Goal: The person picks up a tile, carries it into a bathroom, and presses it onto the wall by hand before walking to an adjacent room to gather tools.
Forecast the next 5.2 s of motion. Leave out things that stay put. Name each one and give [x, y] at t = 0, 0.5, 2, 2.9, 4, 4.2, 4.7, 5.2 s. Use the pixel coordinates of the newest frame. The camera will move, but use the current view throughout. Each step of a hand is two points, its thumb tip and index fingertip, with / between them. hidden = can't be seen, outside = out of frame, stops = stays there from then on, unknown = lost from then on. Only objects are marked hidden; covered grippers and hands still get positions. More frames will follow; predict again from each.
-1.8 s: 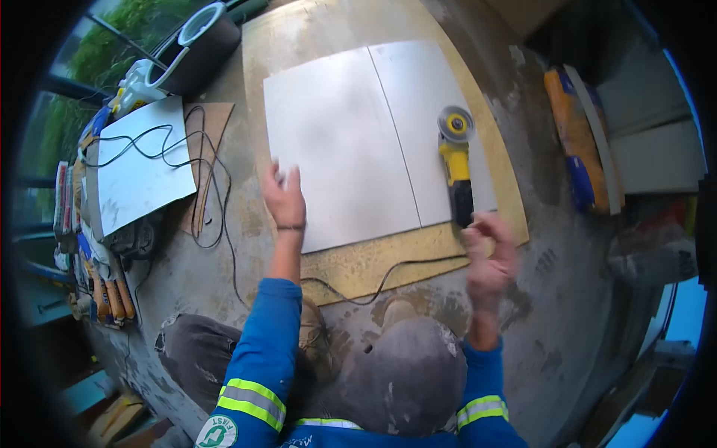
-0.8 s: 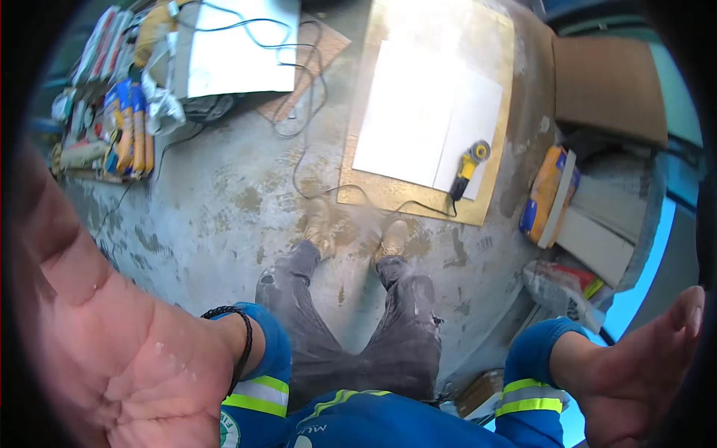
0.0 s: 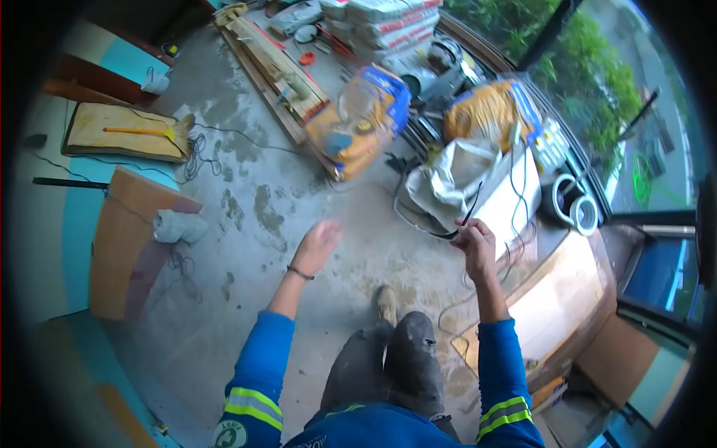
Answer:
large white tile: [540, 308] [540, 308] [540, 308] [540, 308] [523, 317] [522, 318] [542, 350] [392, 363]
clear safety glasses: [431, 222] [378, 106] hidden hidden hidden hidden hidden hidden
left hand: [339, 234]/[336, 223] [264, 285]/[263, 289] [470, 334]/[465, 326] [493, 338]/[488, 331] [490, 328]/[489, 318] [492, 322]/[488, 315] [532, 348]/[522, 354] [381, 391]/[384, 391]
right hand: [465, 226]/[461, 223] [395, 103]/[394, 104] [493, 369]/[490, 369] [498, 352]/[491, 352] [503, 353]/[505, 358] [507, 355]/[505, 359] [549, 387]/[547, 388] [460, 388]/[428, 386]

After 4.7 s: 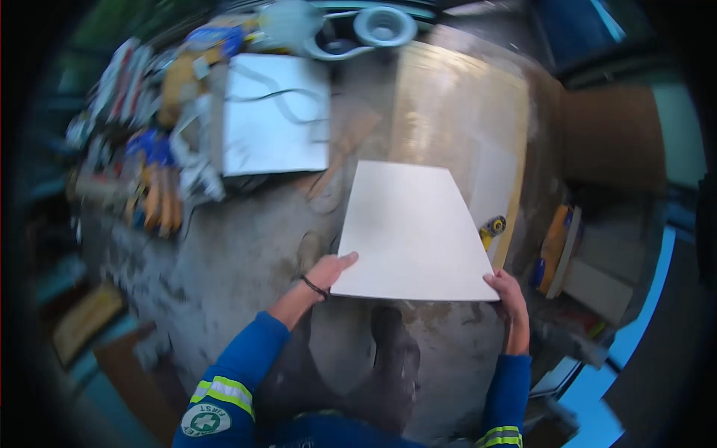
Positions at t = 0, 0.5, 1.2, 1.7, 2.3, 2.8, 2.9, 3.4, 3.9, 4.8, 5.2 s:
large white tile: [410, 233] [205, 369] [89, 325] [60, 326] [46, 288] [47, 287] [46, 286] [46, 297] [58, 321] [77, 365] [84, 377]
left hand: [357, 252]/[363, 266] [206, 396]/[213, 395] [138, 348]/[141, 334] [98, 376]/[99, 364] [68, 332]/[66, 323] [61, 310]/[66, 310] [60, 311]/[61, 307] [57, 313]/[57, 310] [61, 313]/[66, 313] [79, 350]/[81, 349] [90, 358]/[93, 356]
right hand: [487, 273]/[486, 274] [207, 378]/[213, 380] unknown

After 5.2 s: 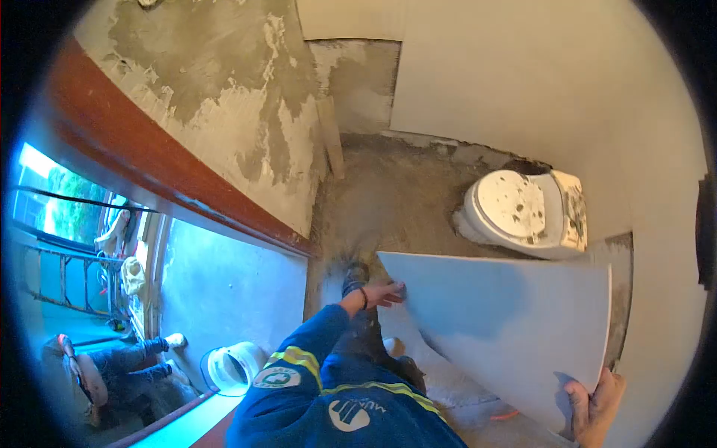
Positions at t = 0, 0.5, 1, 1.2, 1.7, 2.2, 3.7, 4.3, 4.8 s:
large white tile: [515, 325] [429, 186] [439, 152] [439, 147] [439, 161] [446, 180] [519, 432] [517, 429] [542, 412]
narrow tile offcut strip: [332, 137] [333, 103] [351, 114] [379, 99] [434, 107] [415, 118] [566, 424] [572, 412] [578, 400]
left hand: [401, 281]/[403, 283] [333, 102]/[329, 101] [338, 117]/[335, 117] [369, 111]/[368, 110] [425, 123]/[423, 123] [393, 134]/[387, 135] [550, 413]/[548, 415] [543, 411]/[545, 413] [513, 330]/[510, 321]
right hand: [567, 391]/[589, 372] [462, 204]/[473, 201] [458, 170]/[466, 170] [452, 164]/[461, 166] [450, 178]/[459, 183] [466, 205]/[474, 209] [510, 443]/outside [514, 437]/[509, 443] [535, 428]/[531, 434]

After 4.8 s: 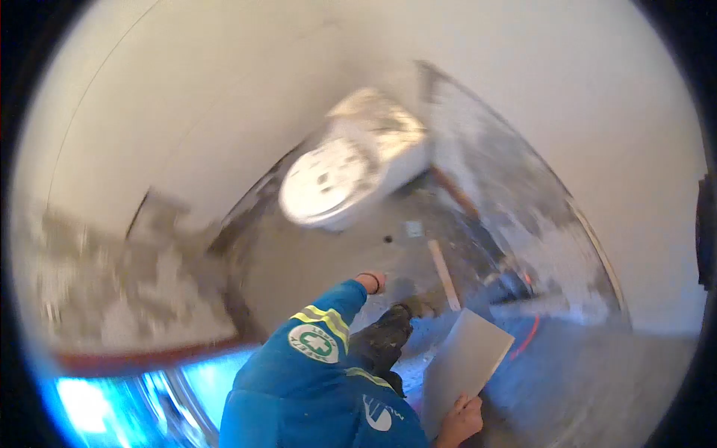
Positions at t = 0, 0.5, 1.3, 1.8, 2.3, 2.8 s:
large white tile: [465, 364] [277, 333] [189, 245] [191, 227] [178, 220] [175, 224]
left hand: [384, 289]/[381, 281] [289, 307]/[302, 315] [215, 266]/[225, 259] [217, 261]/[229, 250] [212, 245]/[224, 237] [204, 241]/[215, 231]
right hand: [464, 391]/[468, 399] [292, 341]/[299, 343] [141, 239]/[139, 233] [155, 214]/[154, 210] [161, 213]/[158, 209] [149, 212]/[148, 208]

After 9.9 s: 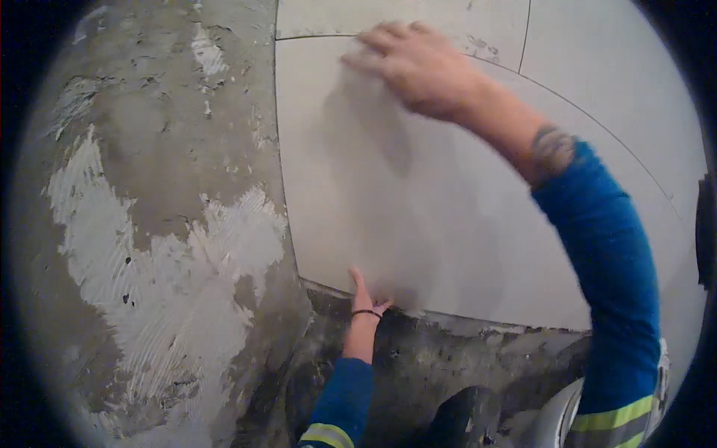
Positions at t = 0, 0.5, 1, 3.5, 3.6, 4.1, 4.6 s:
right hand: [399, 69]/[356, 52] [332, 88]/[312, 67] [397, 76]/[380, 42] unknown

